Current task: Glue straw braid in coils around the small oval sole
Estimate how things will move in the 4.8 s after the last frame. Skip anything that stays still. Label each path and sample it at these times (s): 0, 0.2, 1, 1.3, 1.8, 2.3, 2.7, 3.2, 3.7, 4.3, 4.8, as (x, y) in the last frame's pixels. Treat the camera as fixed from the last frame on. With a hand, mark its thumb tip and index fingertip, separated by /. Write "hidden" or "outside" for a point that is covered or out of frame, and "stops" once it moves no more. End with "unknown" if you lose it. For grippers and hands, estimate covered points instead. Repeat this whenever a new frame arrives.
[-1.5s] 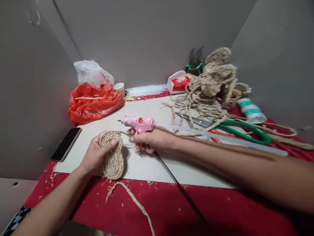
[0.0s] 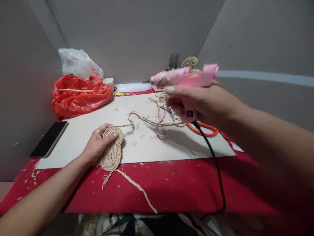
small oval straw sole: (112, 149) (113, 150) (117, 153) (117, 153) (117, 151) (117, 149) (117, 148) (118, 149) (117, 147) stops
pink hot glue gun: (186, 82) (165, 116) (153, 125) (154, 126) (155, 127) (156, 127) (157, 127) (156, 126) (157, 127) (157, 129) hidden
long translucent glue stick: hidden (229, 108) (192, 115) (193, 117) (195, 120) (195, 120) (197, 120) (198, 120) (198, 121) (200, 124) hidden
left hand: (120, 135)/(116, 132) (121, 136)/(117, 132) (125, 143)/(121, 140) (124, 143)/(122, 140) (123, 141)/(122, 138) (122, 139)/(120, 136) (121, 138)/(119, 135) (122, 139)/(120, 137) (120, 137)/(118, 136) (118, 134)/(117, 135) (117, 133)/(116, 135)
right hand: (161, 91)/(154, 86) (149, 125)/(147, 130) (143, 134)/(133, 134) (144, 135)/(132, 133) (144, 136)/(134, 135) (145, 136)/(134, 134) (145, 136)/(134, 135) (144, 136)/(132, 131) (145, 136)/(134, 132) (145, 139)/(133, 135) unknown

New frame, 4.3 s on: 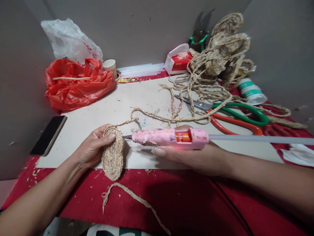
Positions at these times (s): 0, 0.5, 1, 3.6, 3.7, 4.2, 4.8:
pink hot glue gun: (171, 138) hidden hidden (170, 147) (170, 147) (168, 149) (165, 165)
long translucent glue stick: (261, 139) hidden hidden (260, 154) (260, 155) (260, 157) (262, 182)
left hand: (116, 137)/(116, 137) (115, 136)/(115, 137) (116, 136)/(116, 137) (116, 136)/(116, 135) (116, 136)/(117, 135) (116, 136)/(118, 134) (109, 131)/(109, 132)

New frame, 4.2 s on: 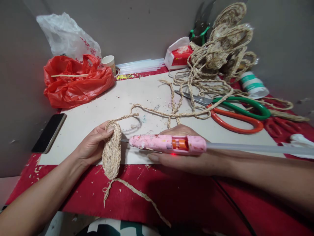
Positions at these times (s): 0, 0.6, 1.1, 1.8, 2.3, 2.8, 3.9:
small oval straw sole: (112, 150) (108, 146) (85, 134) (121, 160) (131, 157) (135, 158) (134, 162)
pink hot glue gun: (168, 144) (165, 159) (148, 146) (179, 178) stops
long straw braid: (133, 106) (133, 106) (133, 106) (146, 119) (154, 103) (160, 98) (144, 127)
long translucent glue stick: (260, 149) (262, 174) (172, 205) outside stops
left hand: (116, 132)/(117, 130) (109, 127)/(109, 128) (85, 125)/(80, 117) (128, 146)/(120, 134) (134, 136)/(126, 127) (133, 132)/(122, 117) (128, 129)/(120, 113)
right hand: (151, 157)/(174, 160) (157, 165)/(171, 164) (155, 154)/(155, 140) (172, 139)/(157, 134) (177, 145)/(164, 127) (165, 145)/(151, 123) (160, 141)/(149, 133)

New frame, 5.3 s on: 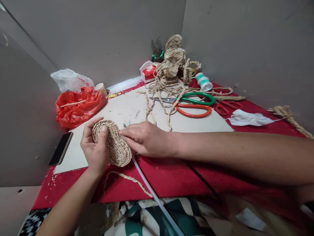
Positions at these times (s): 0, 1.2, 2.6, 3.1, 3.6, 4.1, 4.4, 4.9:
small oval straw sole: (114, 143) (110, 131) (112, 135) (111, 136) (115, 137) (114, 137) (116, 137) (106, 132)
long straw braid: (123, 133) (123, 126) (122, 128) (123, 129) (124, 131) (125, 129) (125, 130) (122, 129)
left hand: (106, 127)/(100, 120) (115, 128)/(114, 126) (116, 129)/(114, 125) (114, 128)/(115, 125) (119, 128)/(119, 126) (118, 127)/(120, 129) (120, 128)/(121, 129) (106, 123)/(112, 122)
right hand: (124, 140)/(121, 141) (121, 133)/(119, 126) (118, 132)/(122, 127) (119, 129)/(121, 131) (117, 131)/(125, 133) (119, 128)/(124, 129) (118, 129)/(124, 132) (122, 123)/(118, 120)

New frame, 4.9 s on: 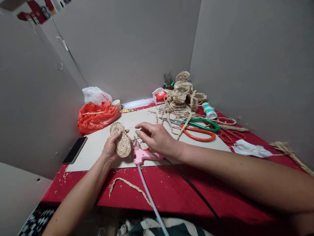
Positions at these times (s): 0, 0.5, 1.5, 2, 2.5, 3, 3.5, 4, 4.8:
small oval straw sole: (121, 139) (113, 137) (111, 137) (116, 141) (118, 143) (120, 144) (120, 144) (120, 144) (120, 147)
pink hot glue gun: (143, 155) (143, 155) (140, 134) (143, 134) (143, 140) (144, 139) (144, 140) (144, 140) (145, 137)
long straw braid: (135, 138) (131, 136) (129, 140) stops
long translucent glue stick: (152, 201) (152, 201) (197, 153) (193, 136) (193, 142) (193, 147) (192, 153) (191, 153) (204, 161)
left hand: (122, 132)/(127, 131) (114, 131)/(117, 131) (112, 131)/(113, 130) (117, 133)/(119, 133) (119, 135)/(121, 134) (121, 136)/(124, 136) (120, 136)/(124, 135) (121, 136)/(123, 135) (119, 133)/(115, 129)
right hand: (137, 133)/(134, 131) (139, 137)/(131, 134) (146, 140)/(142, 139) (134, 143)/(129, 139) (134, 145)/(129, 142) (134, 144)/(138, 148) (135, 145)/(146, 150) (135, 145)/(149, 150) (137, 142)/(138, 142)

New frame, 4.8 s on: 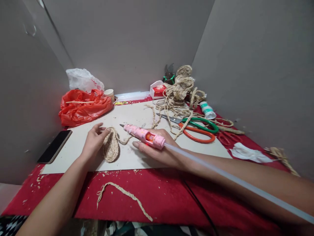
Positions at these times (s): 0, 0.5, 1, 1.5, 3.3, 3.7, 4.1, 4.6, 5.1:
small oval straw sole: (111, 145) (105, 148) (105, 148) (105, 148) (105, 148) (110, 148) (110, 140) (108, 142) (110, 143)
pink hot glue gun: (145, 136) (147, 140) (150, 138) (147, 138) (154, 134) (149, 126) (149, 131) (146, 142) (142, 142)
long translucent glue stick: (235, 180) (202, 190) (182, 181) (184, 189) (240, 183) (187, 132) (193, 133) (206, 150) (185, 154)
left hand: (112, 129)/(106, 123) (196, 208)/(213, 188) (185, 191)/(191, 190) (183, 193)/(190, 186) (141, 162)/(143, 149) (106, 135)/(98, 141) (109, 131)/(104, 131) (105, 127)/(107, 126) (109, 129)/(113, 130)
right hand: (135, 143)/(135, 143) (137, 145)/(146, 149) (136, 141)/(145, 142) (137, 140)/(144, 142) (138, 143)/(146, 148) (145, 130)/(150, 141) (141, 138)/(146, 152) (132, 152)/(143, 164) (129, 149)/(121, 137)

